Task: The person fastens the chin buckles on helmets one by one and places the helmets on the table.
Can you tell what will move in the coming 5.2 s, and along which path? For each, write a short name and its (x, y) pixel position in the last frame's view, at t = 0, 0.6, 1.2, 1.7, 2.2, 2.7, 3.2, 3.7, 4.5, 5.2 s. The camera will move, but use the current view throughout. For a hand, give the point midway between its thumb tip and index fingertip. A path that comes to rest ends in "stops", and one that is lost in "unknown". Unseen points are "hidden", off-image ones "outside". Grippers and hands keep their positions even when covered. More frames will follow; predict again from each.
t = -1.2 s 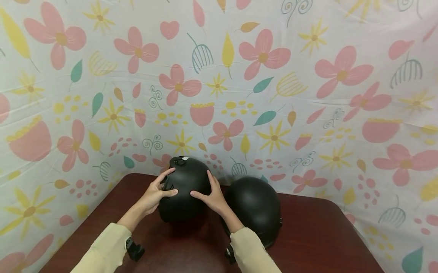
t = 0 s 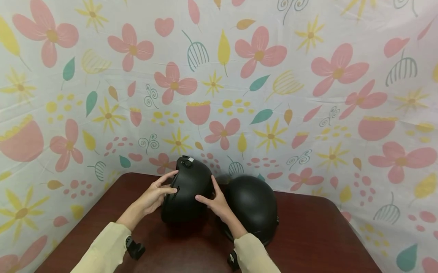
left hand: (184, 179) (182, 182) (190, 188) (184, 189) (179, 193) (182, 199) (186, 199) (185, 200) (172, 196) (163, 191)
right hand: (212, 184) (209, 185) (207, 180) (209, 182) (213, 183) (214, 184) (212, 176) (215, 180) (218, 184) (217, 193)

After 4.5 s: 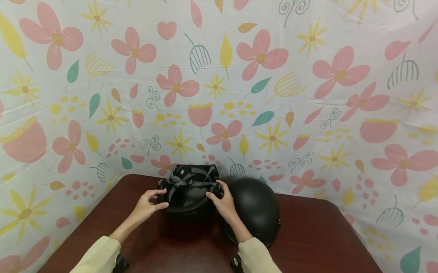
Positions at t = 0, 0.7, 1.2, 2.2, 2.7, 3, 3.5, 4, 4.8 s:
black helmet: (190, 191) (186, 194) (185, 194) (186, 197) (189, 200) (190, 201) (190, 200) (190, 199) (188, 197)
left hand: (174, 197) (165, 193) (164, 195) (167, 198) (169, 200) (169, 200) (170, 200) (170, 197) (160, 189)
right hand: (219, 186) (219, 194) (218, 196) (202, 176) (187, 175) (179, 179) (181, 183) (178, 187) (185, 188)

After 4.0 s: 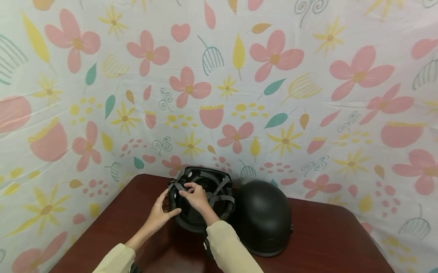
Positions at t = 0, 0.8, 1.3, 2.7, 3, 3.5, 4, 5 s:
left hand: (180, 198) (171, 189) (173, 183) (184, 181) (182, 184) (177, 174) (175, 168) (177, 168)
right hand: (189, 188) (195, 190) (198, 192) (195, 197) (190, 194) (192, 196) (192, 199) (196, 198)

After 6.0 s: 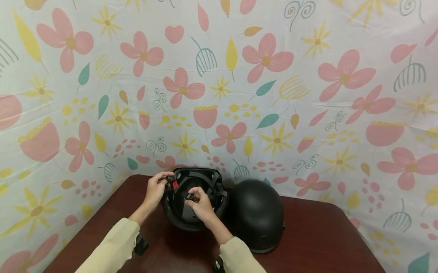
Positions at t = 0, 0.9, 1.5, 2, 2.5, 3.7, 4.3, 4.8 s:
left hand: (177, 175) (181, 183) (183, 182) (183, 183) (184, 187) (190, 196) (187, 194) (185, 197)

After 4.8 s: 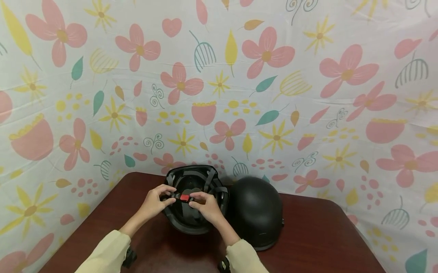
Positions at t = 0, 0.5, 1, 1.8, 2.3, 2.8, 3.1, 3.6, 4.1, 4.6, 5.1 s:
black helmet: (194, 199) (193, 198) (191, 196) (183, 197) (180, 195) (178, 193) (180, 193) (181, 193) (184, 193) (186, 192) (188, 193)
left hand: (184, 195) (181, 196) (176, 197) (164, 193) (162, 190) (163, 186) (164, 185) (166, 186) (170, 185) (173, 186) (180, 191)
right hand: (196, 199) (208, 189) (223, 183) (218, 190) (214, 196) (212, 202) (212, 204) (203, 211) (193, 220) (194, 221) (192, 224)

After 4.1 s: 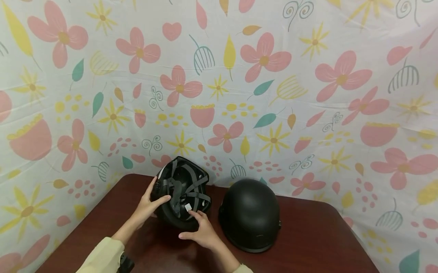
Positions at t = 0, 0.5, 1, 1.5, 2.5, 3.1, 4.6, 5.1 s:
left hand: (168, 186) (172, 187) (178, 192) (181, 195) (183, 198) (183, 199) (173, 181) (176, 180)
right hand: (191, 221) (192, 222) (190, 226) (190, 227) (186, 183) (190, 186) (213, 190) (213, 191)

